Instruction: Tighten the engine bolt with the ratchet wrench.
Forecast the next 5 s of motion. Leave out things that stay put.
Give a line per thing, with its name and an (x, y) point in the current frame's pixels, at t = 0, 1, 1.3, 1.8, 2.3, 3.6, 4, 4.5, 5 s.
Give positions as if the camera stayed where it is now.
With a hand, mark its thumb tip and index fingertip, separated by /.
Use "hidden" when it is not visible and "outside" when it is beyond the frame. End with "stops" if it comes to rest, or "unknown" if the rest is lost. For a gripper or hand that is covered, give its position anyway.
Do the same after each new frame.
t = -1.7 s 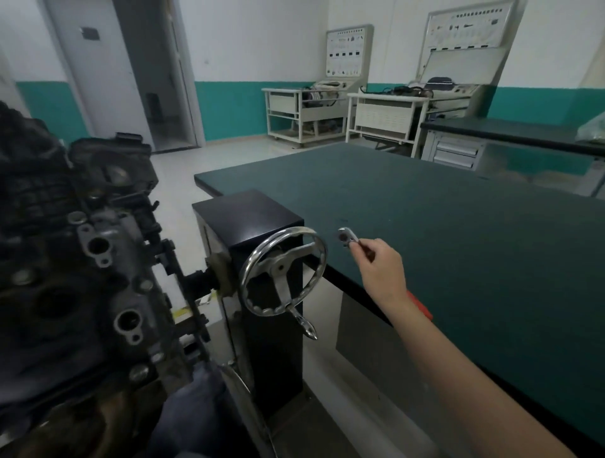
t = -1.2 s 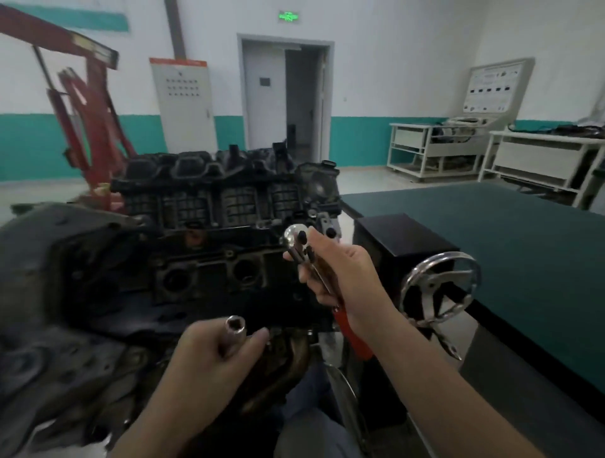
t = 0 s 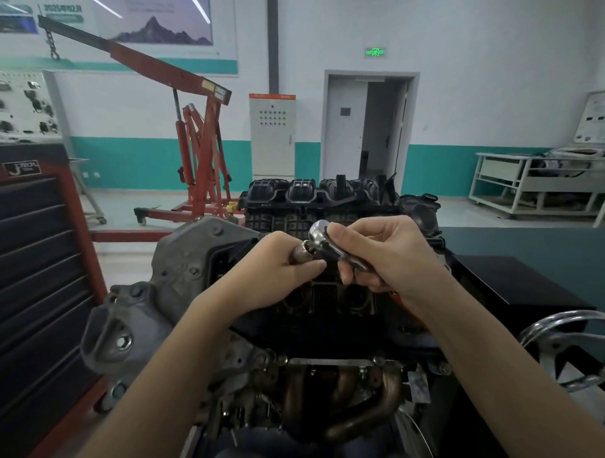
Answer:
ratchet wrench with red handle: (364, 266) (285, 284) (282, 295) (269, 285) (273, 282) (264, 243) (293, 307) (269, 242) (271, 269)
left hand: (321, 262)/(287, 274) (236, 233)/(234, 260) (233, 248)/(229, 277) (238, 267)/(230, 299) (244, 267)/(235, 291) (248, 268)/(239, 293) (266, 286)/(236, 306) (249, 280)/(240, 297) (241, 269)/(237, 293)
right hand: (331, 227)/(331, 253) (274, 293)/(273, 281) (300, 311)/(301, 311) (318, 233)/(314, 267) (338, 231)/(338, 268) (291, 174)/(311, 194) (373, 272)/(371, 310) (298, 169)/(318, 192) (325, 216)/(339, 248)

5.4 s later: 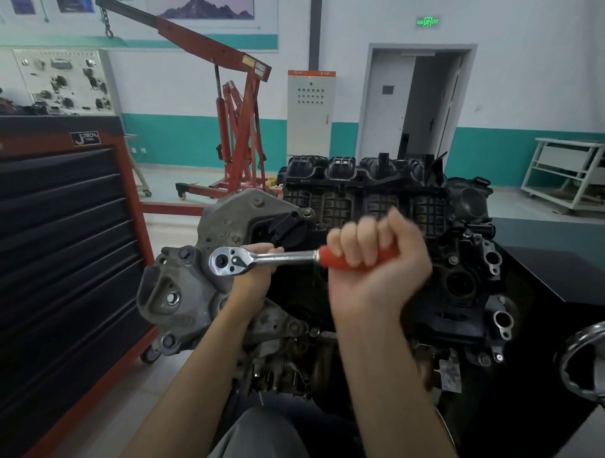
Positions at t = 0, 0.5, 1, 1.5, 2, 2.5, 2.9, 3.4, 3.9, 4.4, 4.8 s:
ratchet wrench with red handle: (308, 257) (308, 219) (310, 268) (313, 271) (307, 217) (316, 275) (314, 247) (320, 229) (313, 287) (314, 266) (316, 236)
right hand: (375, 210)/(384, 246) (348, 144)/(366, 167) (380, 234)/(386, 274) (385, 238)/(387, 276) (341, 143)/(359, 166) (390, 245)/(393, 285) (375, 188)/(383, 221) (365, 163)/(382, 187) (393, 264)/(391, 306) (386, 230)/(387, 267) (366, 172)/(380, 201)

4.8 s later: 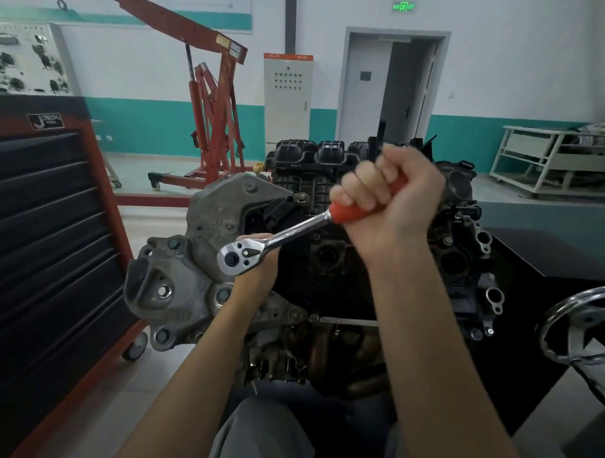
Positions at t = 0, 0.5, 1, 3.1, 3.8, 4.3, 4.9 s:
ratchet wrench with red handle: (319, 220) (320, 278) (315, 239) (322, 233) (321, 227) (323, 217) (325, 239)
left hand: (278, 233)/(275, 248) (281, 230)/(264, 260) (276, 236)/(273, 257) (281, 232)/(280, 254) (283, 240)/(274, 254) (281, 236)/(275, 250) (287, 238)/(269, 262)
right hand: (375, 151)/(394, 180) (410, 258)/(410, 298) (386, 183)/(399, 219) (383, 166)/(401, 196) (381, 161)/(396, 190) (376, 150)/(395, 175) (393, 187)/(409, 218)

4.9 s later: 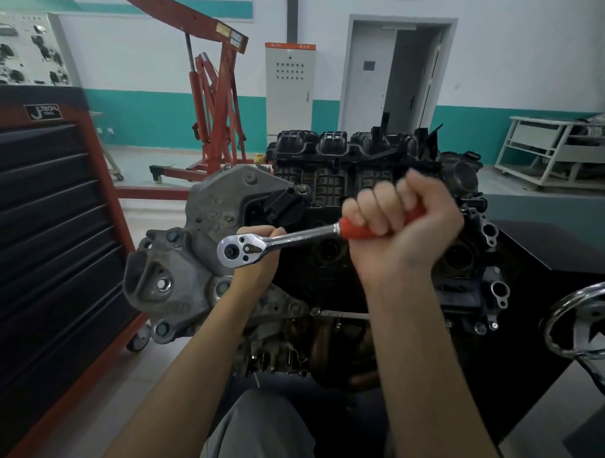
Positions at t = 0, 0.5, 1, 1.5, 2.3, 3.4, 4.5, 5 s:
ratchet wrench with red handle: (325, 231) (313, 281) (319, 213) (326, 219) (318, 203) (314, 270) (317, 200) (322, 240)
right hand: (397, 177)/(413, 210) (405, 265)/(399, 307) (374, 137)/(392, 169) (389, 153)/(406, 183) (369, 125)/(390, 153) (407, 254)/(402, 294) (365, 118)/(384, 143) (403, 192)/(413, 227)

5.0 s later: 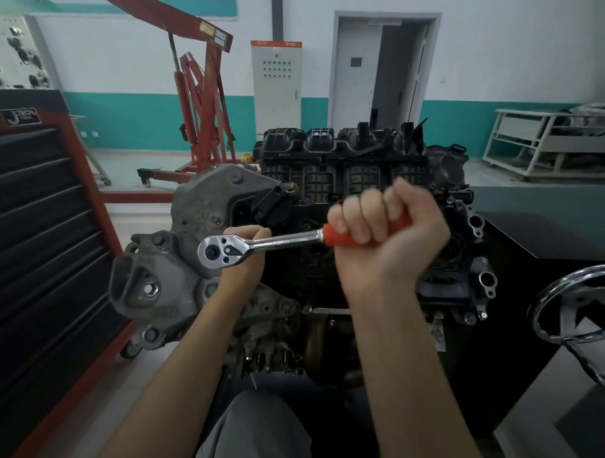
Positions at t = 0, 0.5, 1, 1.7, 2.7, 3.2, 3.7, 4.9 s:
ratchet wrench with red handle: (309, 237) (305, 268) (307, 223) (306, 214) (297, 255) (304, 253) (299, 204) (303, 218)
left hand: (272, 233)/(257, 253) (270, 228)/(254, 252) (271, 228)/(257, 249) (272, 232)/(264, 242) (263, 234)/(251, 250) (271, 226)/(252, 249) (273, 229)/(268, 250) (269, 230)/(265, 247)
right hand: (386, 186)/(397, 221) (395, 245)/(393, 286) (368, 156)/(383, 186) (363, 142)/(380, 171) (381, 215)/(388, 258) (387, 215)/(391, 252) (348, 124)/(368, 151) (369, 153)/(384, 183)

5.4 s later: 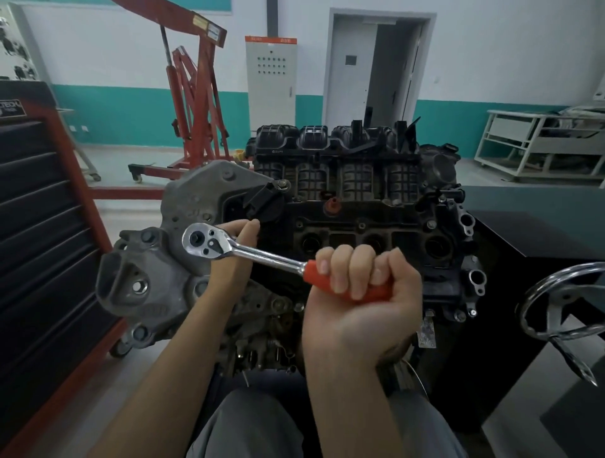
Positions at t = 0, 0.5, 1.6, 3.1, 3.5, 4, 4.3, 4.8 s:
ratchet wrench with red handle: (290, 265) (286, 225) (288, 210) (292, 196) (291, 253) (294, 255) (299, 216) (351, 207)
left hand: (261, 220)/(248, 245) (255, 229)/(251, 248) (250, 224)/(248, 236) (261, 231)/(251, 248) (259, 230)/(243, 251) (260, 227)/(245, 249) (258, 229)/(252, 241) (282, 215)/(273, 243)
right hand: (384, 246)/(378, 285) (356, 164)/(368, 197) (351, 147)/(363, 169) (340, 121)/(355, 138) (374, 220)/(380, 251) (378, 225)/(378, 254) (361, 156)/(376, 177) (449, 137)/(462, 167)

